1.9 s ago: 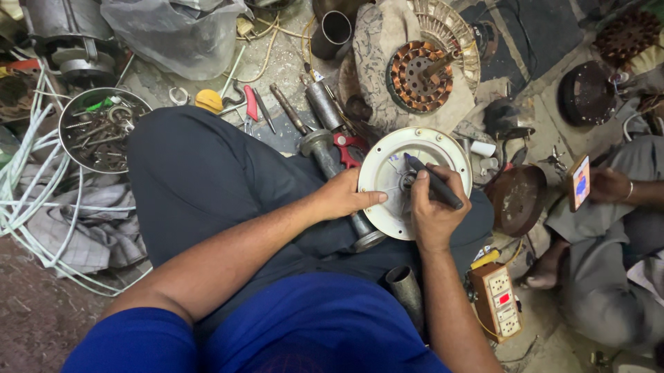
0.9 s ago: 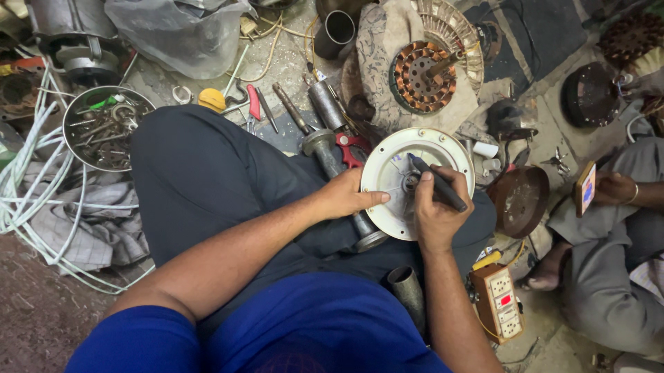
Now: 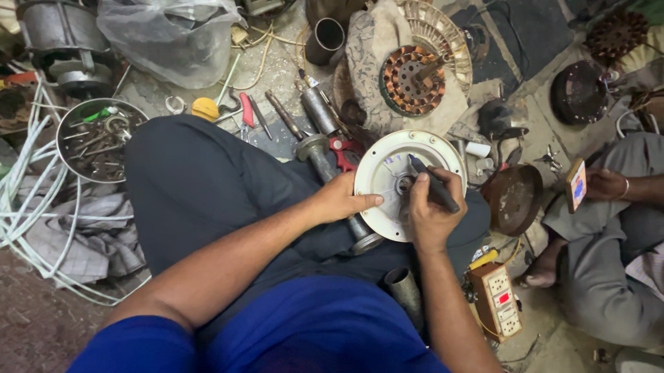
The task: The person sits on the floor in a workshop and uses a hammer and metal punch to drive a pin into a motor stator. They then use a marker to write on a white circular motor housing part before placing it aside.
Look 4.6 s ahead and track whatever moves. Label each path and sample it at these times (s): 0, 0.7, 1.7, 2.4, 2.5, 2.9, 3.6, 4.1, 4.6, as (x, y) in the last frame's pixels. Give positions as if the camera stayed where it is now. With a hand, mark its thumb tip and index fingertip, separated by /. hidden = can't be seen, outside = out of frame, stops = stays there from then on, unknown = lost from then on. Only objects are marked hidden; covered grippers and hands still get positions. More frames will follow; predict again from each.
white circular motor housing: (410, 186) (411, 186) (413, 186) (413, 185) (412, 186) (412, 185) (411, 184) (413, 184) (397, 174)
black marker with blue tip: (435, 184) (434, 185) (432, 191) (434, 187) (434, 188) (434, 188) (436, 187) (449, 186) (564, 229)
left hand: (380, 201)/(386, 185) (381, 200)/(387, 185) (382, 200)/(387, 188) (381, 200)/(387, 185) (381, 200)/(387, 186) (382, 199)/(387, 186) (380, 198)/(387, 183) (382, 199)/(388, 185) (364, 175)/(369, 168)
right hand: (424, 174)/(431, 172) (423, 173)/(431, 171) (419, 178)/(426, 175) (423, 176)/(428, 174) (423, 176)/(429, 174) (424, 176)/(430, 175) (427, 172)/(432, 172) (444, 175)/(452, 173) (551, 226)/(575, 218)

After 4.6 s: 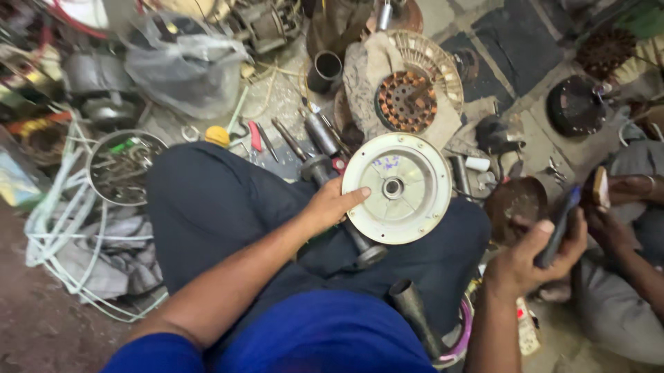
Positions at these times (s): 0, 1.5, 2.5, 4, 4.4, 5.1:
white circular motor housing: (396, 189) (324, 75) (282, 108) (265, 93) stops
black marker with blue tip: (558, 228) (355, 184) (355, 187) (352, 175) stops
long flanged metal pipe: (345, 218) (345, 218) (345, 218) (345, 218) (327, 195) (245, 101)
short steel tube: (415, 316) (415, 316) (415, 316) hidden hidden (404, 197)
left hand: (367, 192)/(372, 187) (301, 112)/(304, 108) (274, 107)/(276, 115) (340, 227)/(354, 217) (344, 221)/(348, 215) (279, 58)/(261, 47)
right hand: (545, 226)/(569, 218) (365, 195)/(368, 191) (362, 204)/(367, 188) unknown

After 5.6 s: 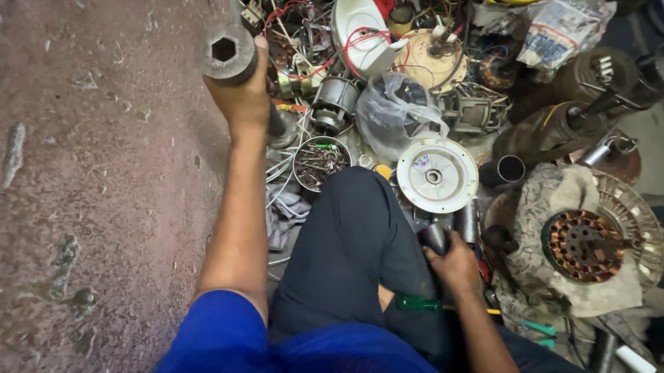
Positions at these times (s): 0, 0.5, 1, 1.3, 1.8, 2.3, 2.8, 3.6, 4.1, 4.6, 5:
long flanged metal pipe: (249, 88) (270, 165) (304, 204) (311, 202) hidden hidden hidden hidden (332, 204) stops
short steel tube: (437, 241) (427, 239) (430, 241) (434, 248) (436, 268) stops
left hand: (264, 43)/(252, 45) (292, 110)/(282, 109) (326, 174)/(311, 156) (321, 180)/(308, 165) (358, 184)/(359, 145) unknown
right hand: (426, 250)/(447, 231) (429, 252)/(444, 236) (446, 262)/(460, 249) (455, 291)/(465, 275) outside/(506, 372) outside outside outside outside (515, 357)/(519, 342) (460, 289)/(461, 271)

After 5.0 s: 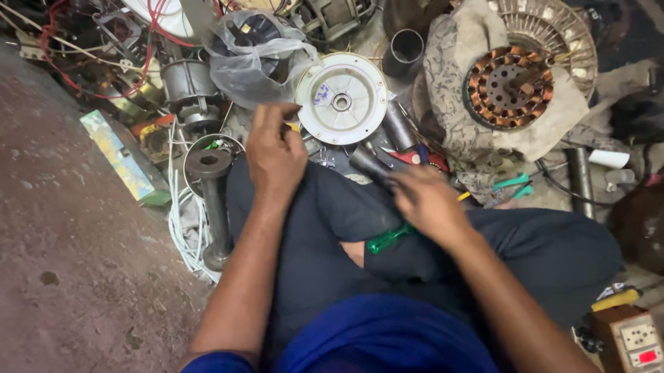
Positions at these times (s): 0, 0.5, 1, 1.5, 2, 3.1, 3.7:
copper-wound motor stator: (508, 88) (508, 88) (508, 88) (506, 85) (479, 57) (491, 85) (501, 74)
patterned beige rag: (486, 124) (486, 124) (486, 124) (486, 124) (502, 120) (487, 116) (503, 126)
left hand: (284, 132)/(292, 108) (285, 132)/(295, 114) (314, 134)/(323, 117) (532, 86)/(531, 50) (469, 15)/(478, 29) (479, 63)/(478, 72) (421, 85)/(415, 68)
right hand: (398, 194)/(389, 177) (342, 155)/(342, 150) (353, 157)/(360, 145) (455, 157)/(455, 159) (476, 154)/(472, 157) (507, 92)/(516, 92) (593, 152)/(600, 134)

